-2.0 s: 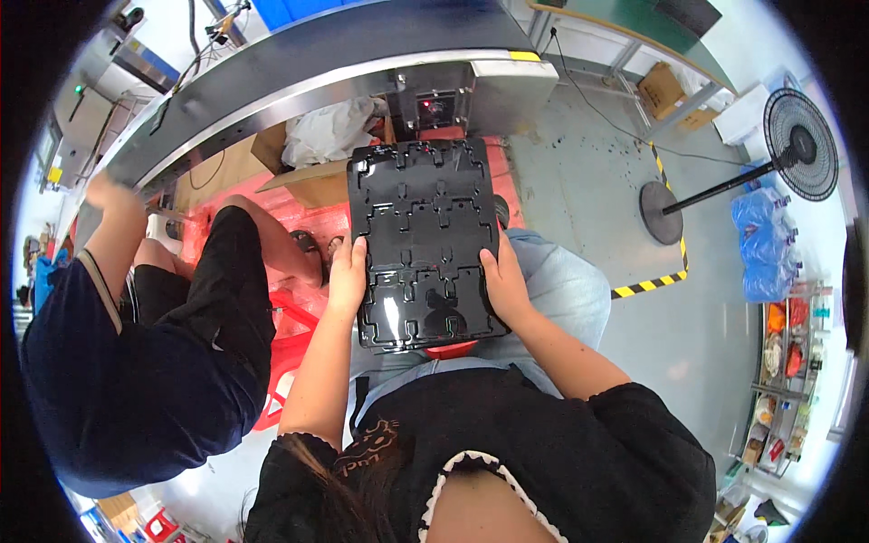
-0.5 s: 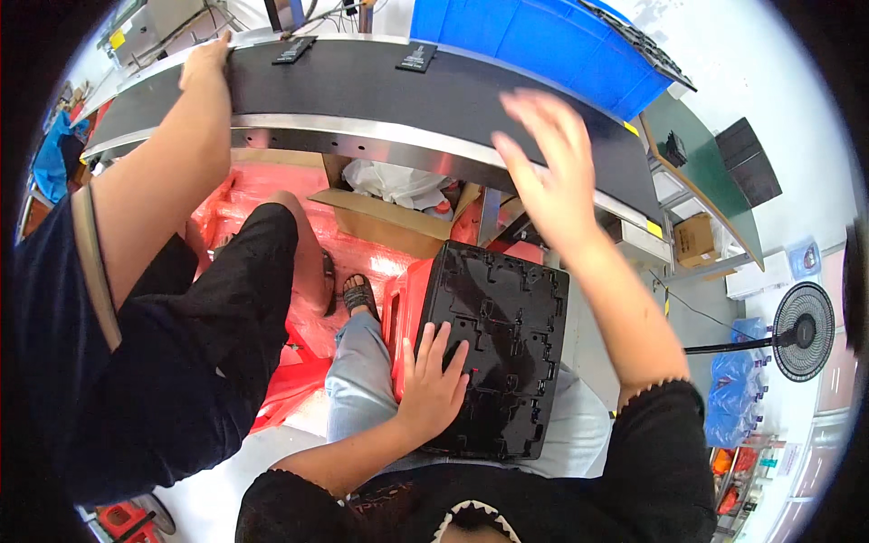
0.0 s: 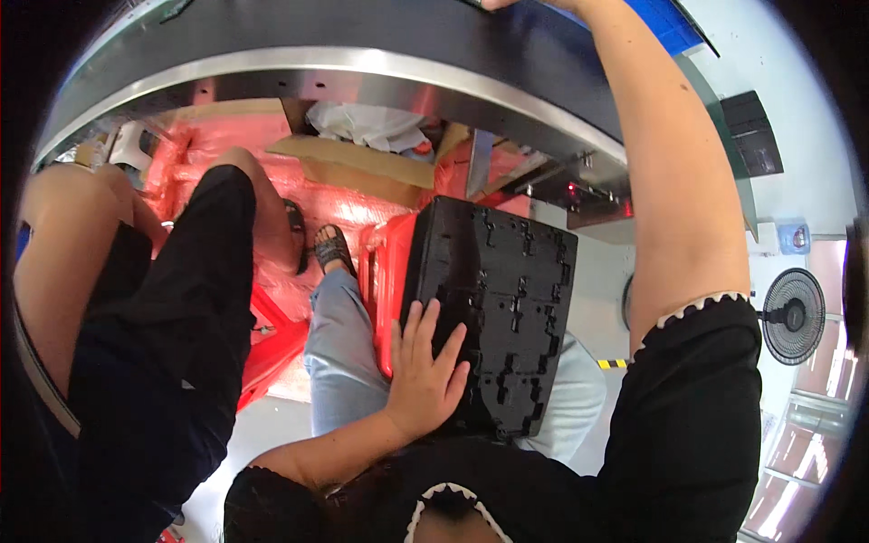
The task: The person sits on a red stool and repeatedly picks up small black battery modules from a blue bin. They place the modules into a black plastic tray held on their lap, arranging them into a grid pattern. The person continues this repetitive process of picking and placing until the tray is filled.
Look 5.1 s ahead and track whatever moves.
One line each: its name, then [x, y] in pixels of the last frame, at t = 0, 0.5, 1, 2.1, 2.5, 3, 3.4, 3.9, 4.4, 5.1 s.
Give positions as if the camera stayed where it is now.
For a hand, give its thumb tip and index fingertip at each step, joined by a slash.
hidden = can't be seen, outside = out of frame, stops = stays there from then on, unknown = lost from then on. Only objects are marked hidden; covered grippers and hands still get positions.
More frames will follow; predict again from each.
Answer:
black battery module: [478, 3] [479, 251] [473, 243] [468, 248] stops
black battery module: [176, 8] [176, 8] [176, 8] [534, 263] [537, 266] [546, 267] stops
black battery module: hidden hidden outside outside [539, 266] [501, 256] [510, 258] stops
black battery module: hidden hidden outside outside outside outside [505, 7] [621, 209] [532, 339] [540, 339]
black battery module: hidden hidden hidden hidden outside outside outside outside [529, 295] [489, 338]
left hand: [462, 366]/[462, 326] [469, 350]/[473, 307] [475, 290]/[485, 252] [424, 5]/outside [516, 292]/[578, 236] [495, 270]/[514, 234] [472, 51]/[496, 3] outside [493, 301]/[557, 232] [483, 366]/[508, 321]
right hand: outside [481, 238]/[474, 215] [553, 28]/outside [540, 254]/[539, 231] [529, 274]/[539, 236] [671, 179]/[669, 164] [502, 21]/outside [629, 208]/[616, 179] [530, 324]/[529, 303] [582, 45]/[581, 17]

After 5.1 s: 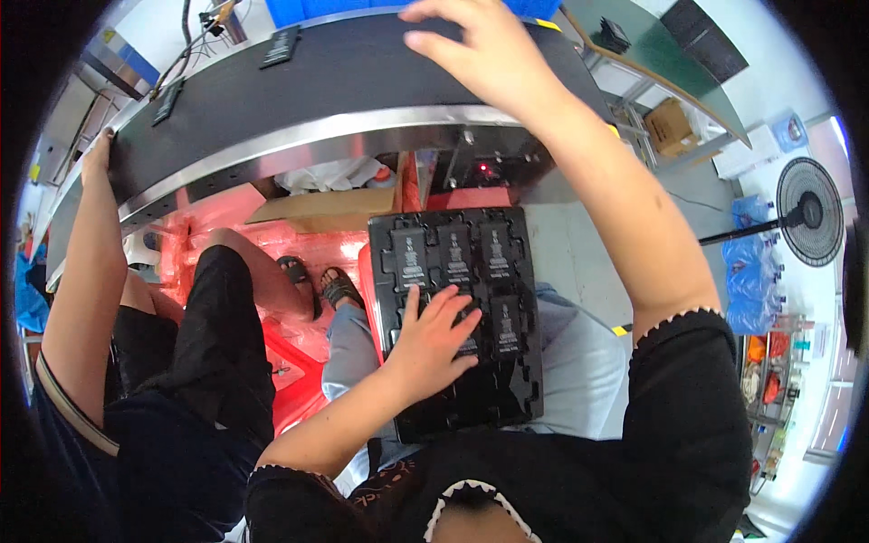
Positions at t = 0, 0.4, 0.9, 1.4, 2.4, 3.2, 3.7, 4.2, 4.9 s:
black battery module: [280, 48] [342, 34] [479, 271] [477, 396] [469, 398] stops
black battery module: [167, 102] [167, 102] hidden hidden [420, 327] [419, 334] stops
black battery module: hidden hidden hidden hidden hidden [440, 28] [537, 218] [509, 393] [504, 386]
black battery module: hidden hidden hidden hidden [178, 111] [178, 111] hidden hidden [415, 392]
left hand: [468, 361]/[478, 313] [261, 89]/[282, 50] unknown
right hand: [420, 39]/[412, 12] [343, 41]/[341, 13] [487, 256]/[462, 212] [477, 389]/[463, 365] [494, 372]/[490, 348] [444, 29]/[439, 1] [557, 223]/[542, 197] [505, 384]/[502, 364] [509, 370]/[523, 347]

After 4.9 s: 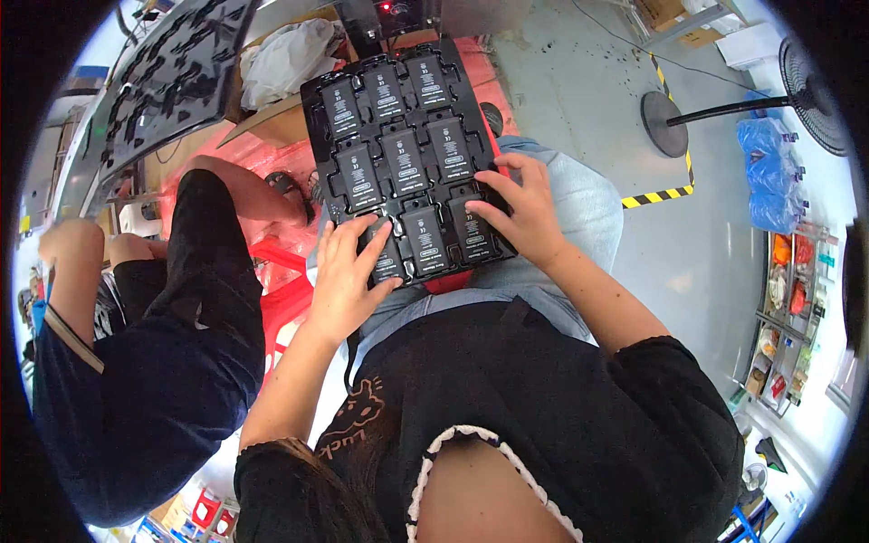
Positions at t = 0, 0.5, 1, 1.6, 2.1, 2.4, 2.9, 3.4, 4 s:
black plastic tray: [170, 79] [170, 79] [324, 217] [404, 164] stops
black battery module: hidden hidden hidden hidden hidden hidden outside outside [379, 82]
black battery module: hidden hidden hidden hidden hidden hidden hidden outside [312, 46]
left hand: [390, 284]/[389, 224] [399, 272]/[387, 232] [238, 227]/[240, 207] [311, 154]/[309, 146] [322, 163]/[317, 154] [322, 169]/[320, 160] unknown
right hand: [473, 208]/[483, 179] [363, 97]/[299, 49] [366, 304]/[343, 274] [451, 139]/[468, 94] [466, 141]/[478, 95] [461, 109]/[465, 67] outside outside [405, 82]/[401, 60]

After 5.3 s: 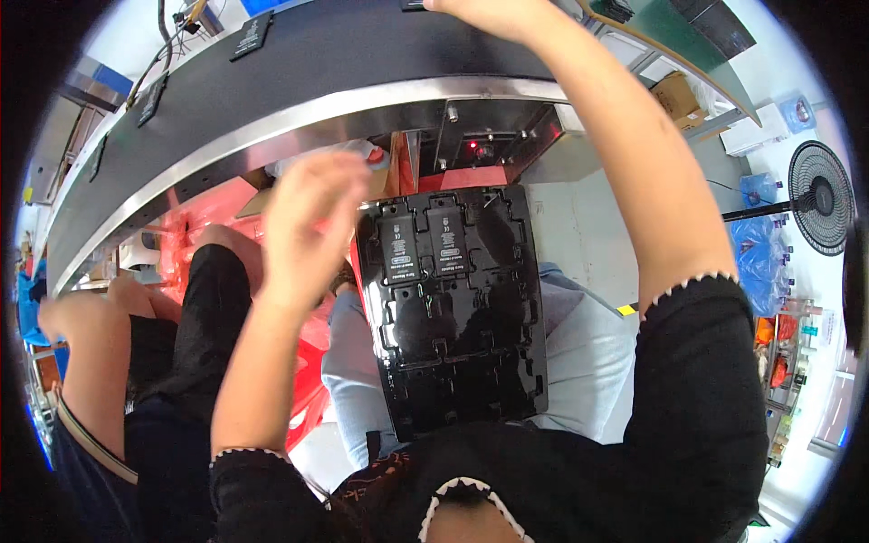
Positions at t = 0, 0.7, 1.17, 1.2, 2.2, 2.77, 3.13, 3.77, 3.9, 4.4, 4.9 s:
black battery module: [415, 4] [503, 215] [496, 236] stops
black battery module: [251, 35] [346, 222] [410, 326] stops
black battery module: [152, 100] [152, 100] [152, 100] [152, 100] hidden [532, 283] [509, 299] [507, 317] stops
black battery module: [98, 157] [98, 157] [98, 157] [98, 157] [98, 157] [316, 193] [462, 236] [452, 316] [452, 318] [458, 324] [458, 324]
black battery module: hidden hidden [104, 158] [104, 158] [104, 158] [104, 158] [104, 158] hidden hidden hidden [499, 324]
black battery module: hidden hidden hidden hidden [281, 46] [281, 46] [281, 46] [281, 46] [281, 46] [323, 11] [364, 214]
left hand: [356, 188]/[355, 167] [355, 21]/outside [402, 359]/[412, 282] [403, 359]/[413, 287] [409, 351]/[419, 301] [383, 9]/outside [462, 266]/[486, 170] [462, 348]/[465, 301] [462, 350]/[466, 303] [317, 22]/outside unknown
right hand: [441, 0]/outside [506, 193]/[488, 173] [514, 213]/[504, 190] [515, 214]/[506, 191] outside [528, 273]/[514, 253] [505, 291]/[497, 270] [518, 258]/[521, 229] [530, 135]/[539, 93] outside [512, 302]/[499, 278]

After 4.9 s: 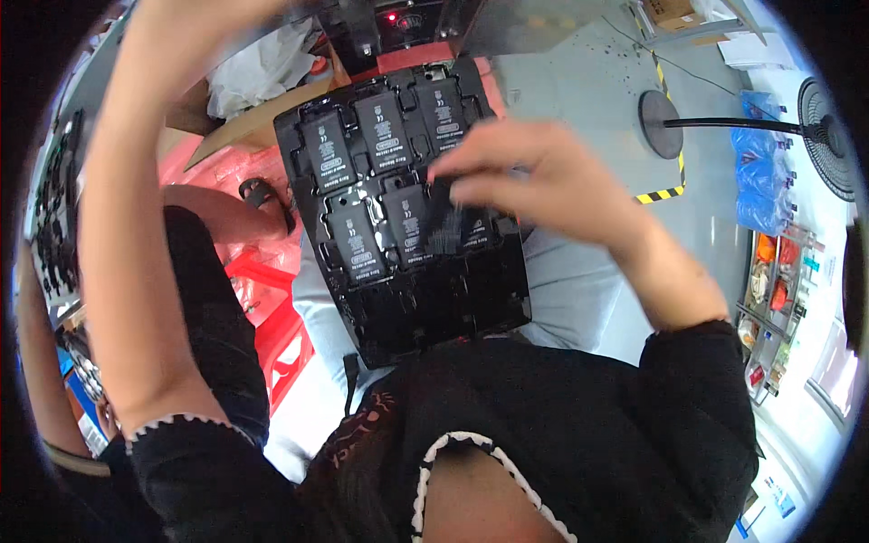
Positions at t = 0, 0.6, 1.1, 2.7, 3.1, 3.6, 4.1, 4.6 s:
black plastic tray: [57, 210] [57, 210] [57, 210] [419, 215] [412, 202] [415, 209] stops
black battery module: [445, 217] [438, 305] [438, 305] hidden hidden hidden hidden hidden
black battery module: [276, 118] [391, 315] [391, 320] hidden hidden hidden hidden hidden
right hand: [464, 189]/[445, 162] [481, 88]/[468, 52] unknown

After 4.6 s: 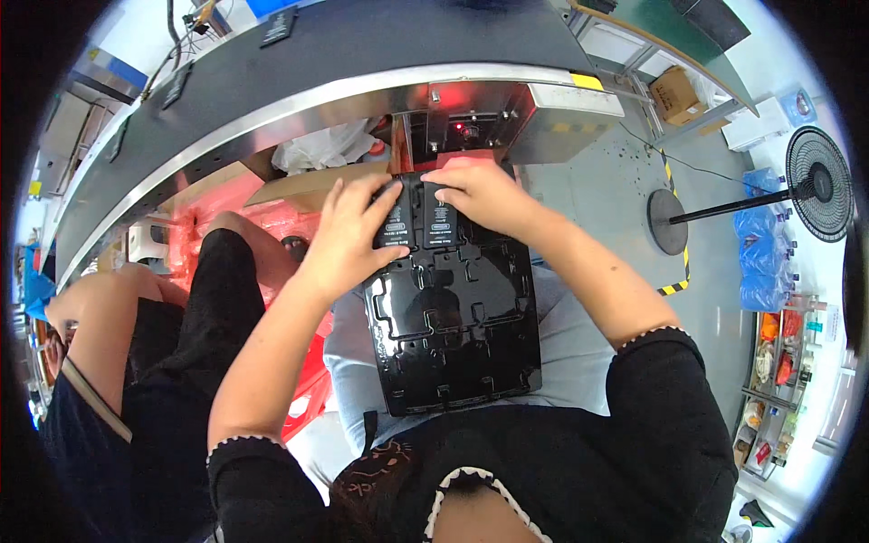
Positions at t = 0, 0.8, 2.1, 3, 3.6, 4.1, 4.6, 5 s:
black battery module: [280, 26] outside [490, 209] stops
black battery module: [176, 86] [176, 86] [426, 237] [410, 294] stops
black battery module: [117, 140] [117, 140] [117, 140] outside [495, 35] [588, 23] [495, 280] [504, 276]
black battery module: hidden hidden [219, 69] [324, 20] [358, 11] [424, 10] [492, 276] [460, 295]
black battery module: hidden hidden hidden [179, 73] [179, 73] [179, 73] [312, 12] outside
left hand: [401, 253]/[398, 186] [434, 268]/[420, 208] [415, 273]/[440, 172] [322, 47]/outside [369, 19]/outside [434, 29]/outside [470, 314]/[483, 229] [460, 323]/[458, 266]
right hand: [437, 200]/[424, 183] outside [526, 231]/[526, 201] outside [475, 46]/[477, 23] [588, 3]/[587, 1] [486, 257]/[493, 252] [508, 241]/[500, 213]

